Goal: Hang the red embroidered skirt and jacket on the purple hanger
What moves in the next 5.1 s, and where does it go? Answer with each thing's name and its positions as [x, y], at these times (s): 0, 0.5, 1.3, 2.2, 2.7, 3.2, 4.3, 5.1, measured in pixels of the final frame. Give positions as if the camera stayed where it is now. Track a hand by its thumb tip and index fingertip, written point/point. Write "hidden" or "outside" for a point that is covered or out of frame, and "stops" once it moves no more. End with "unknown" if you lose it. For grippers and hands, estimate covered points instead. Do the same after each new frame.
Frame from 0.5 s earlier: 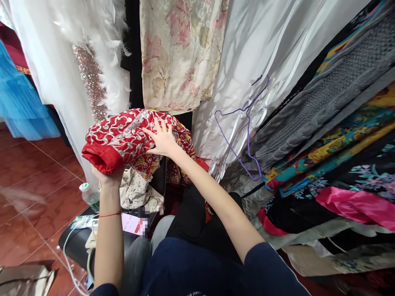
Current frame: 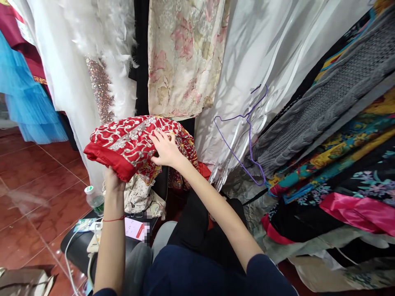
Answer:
red embroidered skirt: [137, 146] [170, 131] [221, 164] [220, 174] [229, 174] [237, 164] [238, 161] [238, 158]
purple wire hanger: [244, 140] [244, 140] [244, 140] [244, 140] [244, 140] [244, 122] [243, 125] [247, 119]
left hand: [116, 153]/[116, 145] [174, 129]/[178, 122] [224, 126]/[216, 131] [207, 124]/[200, 131] [207, 138]/[206, 140] [219, 128]/[219, 130] [238, 151]/[235, 155] unknown
right hand: [151, 157]/[147, 136] [186, 124]/[185, 112] [241, 146]/[228, 135] [258, 179]/[248, 173] [275, 179]/[278, 187] [295, 168]/[290, 168] [270, 125]/[269, 132] [265, 130]/[271, 138]

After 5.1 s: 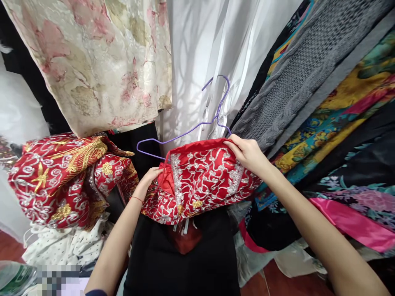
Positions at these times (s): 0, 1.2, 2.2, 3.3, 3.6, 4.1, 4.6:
red embroidered skirt: [201, 181] [214, 178] [211, 184] [210, 179] [207, 181] [206, 178] [207, 176]
purple wire hanger: [201, 132] [221, 121] stops
right hand: [225, 142]/[234, 150] [241, 152]/[252, 155] [225, 157]/[229, 148] [181, 136]/[185, 125] [184, 132]/[188, 138] stops

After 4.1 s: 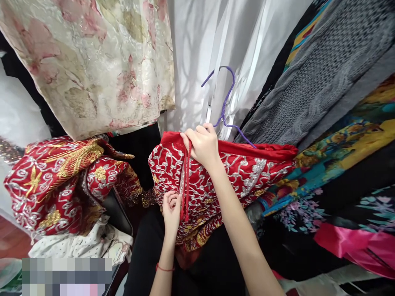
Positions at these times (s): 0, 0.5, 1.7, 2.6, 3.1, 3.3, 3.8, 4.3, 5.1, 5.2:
left hand: [181, 194]/[176, 194] [182, 187]/[180, 193] [182, 173]/[181, 175] [180, 164]/[182, 170] [182, 163]/[177, 168] [181, 158]/[175, 165] [177, 154]/[171, 163] [181, 172]/[178, 173] [181, 162]/[183, 171] [180, 162]/[183, 171]
right hand: [182, 134]/[186, 143] [183, 133]/[185, 142] [182, 134]/[185, 143] [186, 148]/[185, 148] [182, 144]/[185, 149] [180, 139]/[186, 149] [183, 140]/[188, 151] [178, 140]/[186, 148] stops

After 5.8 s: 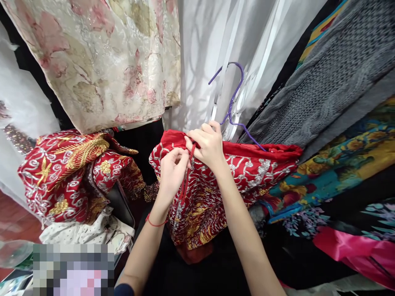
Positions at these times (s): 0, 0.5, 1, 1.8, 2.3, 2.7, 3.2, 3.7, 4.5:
red embroidered skirt: [210, 189] [208, 189] [203, 192] [207, 189] [202, 196] [200, 193] [205, 188] [205, 188] [209, 193]
purple wire hanger: [231, 121] [229, 121] [218, 128] stops
left hand: [189, 153]/[189, 164] [186, 172]/[183, 174] [159, 171]/[165, 175] [158, 172]/[165, 181] [176, 163]/[177, 163] [178, 165]/[179, 168] [177, 173]/[182, 174] [172, 180]/[175, 176] [171, 160]/[166, 159]
right hand: [188, 135]/[188, 142] [184, 137]/[187, 144] [188, 155]/[186, 153] [187, 154]/[185, 150] [183, 163]/[180, 164] [184, 155]/[181, 156] [183, 175]/[185, 169] [175, 163]/[178, 166] [171, 170]/[179, 163]

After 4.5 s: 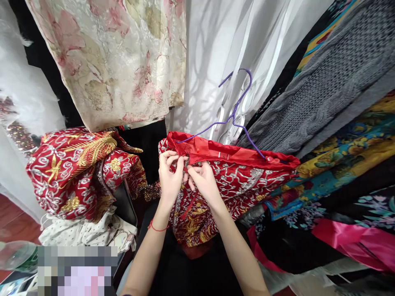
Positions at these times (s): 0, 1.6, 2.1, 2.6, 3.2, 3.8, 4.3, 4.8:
left hand: [182, 157]/[176, 156] [157, 167]/[150, 161] [184, 169]/[175, 160] [185, 157]/[185, 161] [190, 159]/[186, 159] [180, 151]/[181, 156] [188, 150]/[189, 152] [181, 154]/[185, 156]
right hand: [183, 166]/[188, 160] [193, 166]/[191, 166] [188, 168]/[187, 167] [189, 164]/[186, 165] [189, 158]/[192, 162] [195, 155]/[192, 161] [193, 150]/[189, 152] [206, 147]/[201, 160]

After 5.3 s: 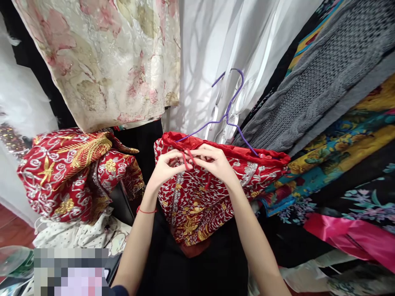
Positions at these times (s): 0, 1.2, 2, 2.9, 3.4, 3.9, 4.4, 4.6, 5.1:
red embroidered skirt: [209, 187] [207, 188] [210, 177] [205, 182] [206, 187] [207, 189] [200, 190] [201, 193] [201, 193]
purple wire hanger: [223, 127] [223, 127] [224, 111] [217, 122] [221, 122] [219, 121] stops
left hand: [190, 165]/[187, 162] [160, 144]/[160, 144] [164, 125]/[165, 126] [163, 134]/[164, 137] [164, 136]/[164, 138] [160, 132]/[160, 134] [158, 134]/[161, 132] [159, 137]/[161, 135] [145, 168]/[145, 157]
right hand: [191, 159]/[186, 155] [212, 157]/[207, 155] [286, 143]/[282, 147] [252, 161]/[258, 160] [264, 172]/[259, 171] [267, 157]/[262, 158] [252, 142]/[253, 153] [256, 144]/[259, 158] [257, 148]/[260, 161]

